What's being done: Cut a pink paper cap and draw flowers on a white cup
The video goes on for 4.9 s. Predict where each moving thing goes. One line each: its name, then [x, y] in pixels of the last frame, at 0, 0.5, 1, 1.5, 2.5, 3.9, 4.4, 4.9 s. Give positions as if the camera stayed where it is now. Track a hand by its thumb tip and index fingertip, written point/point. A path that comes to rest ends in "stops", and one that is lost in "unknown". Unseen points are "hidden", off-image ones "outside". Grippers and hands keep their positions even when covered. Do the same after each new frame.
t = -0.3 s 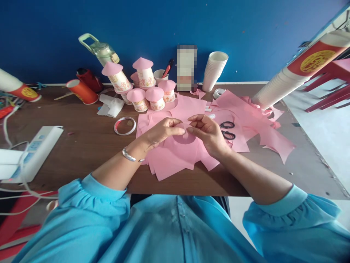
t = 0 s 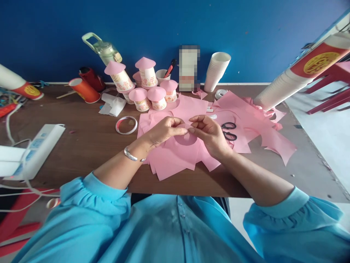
pink paper cone cap: [186, 131] [187, 131] [185, 130] [184, 134] [186, 127] [185, 124] [185, 119] [184, 120]
left hand: [188, 132]/[179, 133] [189, 131]/[182, 131] [189, 137]/[185, 133] [183, 142]/[184, 140] [184, 129]/[182, 130] [186, 122]/[182, 128] [187, 119]/[185, 126] [187, 119]/[185, 125]
right hand: [188, 128]/[190, 122] [190, 125]/[193, 120] [189, 127]/[190, 123] [188, 127]/[192, 137] [186, 136]/[188, 137] [196, 127]/[193, 114] [192, 131]/[183, 123] [199, 125]/[190, 116]

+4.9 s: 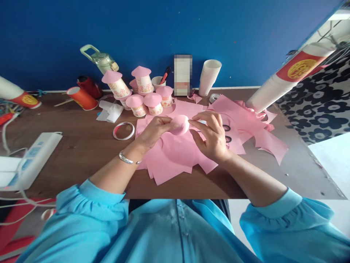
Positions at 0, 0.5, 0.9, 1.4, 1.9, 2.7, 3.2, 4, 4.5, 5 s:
pink paper cone cap: [179, 125] [178, 124] [178, 125] [181, 129] [182, 130] stops
left hand: [182, 124]/[180, 129] [181, 125]/[177, 128] [180, 127]/[180, 127] [179, 130]/[180, 129] [179, 132]/[180, 132] [181, 132]/[178, 135] [183, 131]/[179, 135] [182, 131]/[179, 133] [180, 129]/[178, 132] [179, 128]/[176, 130]
right hand: [193, 129]/[184, 121] [191, 133]/[181, 123] [193, 130]/[180, 124] [191, 123]/[188, 124] [193, 122]/[189, 128] [189, 125]/[187, 137] [185, 132]/[183, 138] [184, 137]/[184, 137] [189, 127]/[189, 134] [190, 125]/[188, 133]

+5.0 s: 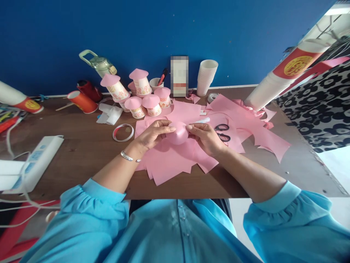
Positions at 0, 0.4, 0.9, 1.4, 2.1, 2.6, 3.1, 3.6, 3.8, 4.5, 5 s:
pink paper cone cap: [178, 133] [178, 132] [173, 134] [142, 133] [137, 129] stops
small white and blue glue tube: [202, 121] [202, 121] [202, 121] [202, 121] [202, 121] [199, 120] [181, 125] [180, 126] [180, 128] [206, 114] [213, 113]
left hand: [176, 129]/[175, 131] [175, 128]/[172, 129] [168, 127]/[165, 129] [140, 130]/[137, 126] [141, 123]/[143, 118] [170, 124]/[172, 121] [179, 130]/[177, 128] [178, 131]/[179, 131] [179, 131]/[180, 130] [184, 145]/[179, 127] [183, 145]/[179, 127]
right hand: [187, 125]/[186, 133] [188, 124]/[188, 133] [185, 126]/[183, 132] [180, 134]/[180, 137] [185, 132]/[181, 133] [204, 120]/[198, 119] [190, 127]/[184, 124] [192, 127]/[182, 126] [187, 131]/[182, 129] [214, 120]/[207, 118] [201, 111]/[198, 111]

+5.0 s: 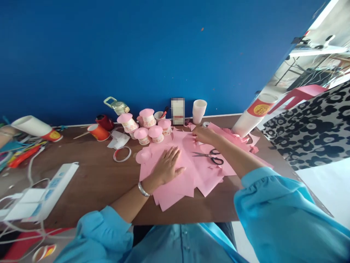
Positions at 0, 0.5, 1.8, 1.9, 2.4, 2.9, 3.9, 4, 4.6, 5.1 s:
white paper cup: [200, 106] [200, 106] [196, 107] [196, 107] [203, 88] [175, 150] [176, 164] stops
right hand: [198, 137]/[196, 136] [207, 135]/[205, 135] unknown

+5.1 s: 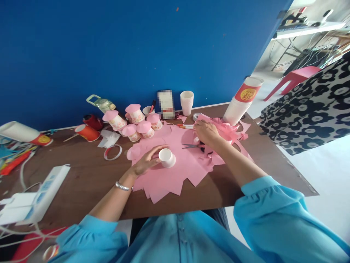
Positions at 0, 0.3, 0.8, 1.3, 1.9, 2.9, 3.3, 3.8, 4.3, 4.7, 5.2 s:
white marker with orange end: hidden [187, 127] [175, 139] [174, 136] [176, 135] [178, 134] [181, 129] [175, 135] [177, 135] stops
left hand: [162, 160]/[167, 147] [161, 139]/[162, 137] [164, 139]/[165, 137] [166, 142]/[165, 141] [168, 141]/[167, 140] [167, 140]/[167, 138] [168, 144]/[170, 144] [157, 145]/[164, 141] [172, 169]/[170, 149] [169, 173]/[170, 155] [170, 170]/[169, 151]
right hand: [198, 130]/[195, 132] [195, 126]/[191, 126] [174, 139]/[176, 140] [177, 134]/[176, 137] [179, 131]/[178, 134] [186, 124]/[185, 130] [192, 120]/[190, 124] [181, 130]/[180, 131] [184, 127]/[180, 130] [179, 134]/[182, 136] [180, 129]/[177, 133]

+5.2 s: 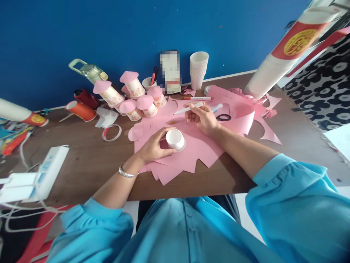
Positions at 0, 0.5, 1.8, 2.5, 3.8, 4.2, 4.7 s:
white paper cup: [176, 140] [175, 139] [166, 131] [168, 133] [170, 135] stops
white marker with orange end: [188, 109] [195, 108] [205, 127] [194, 158] stops
left hand: [177, 152]/[175, 131] [178, 152]/[175, 126] [165, 135]/[168, 121] [166, 133]/[174, 122] [170, 135]/[175, 120] stops
right hand: [190, 101]/[185, 108] [192, 103]/[193, 108] [193, 126]/[195, 127] [182, 157]/[178, 154] [182, 155]/[175, 152] stops

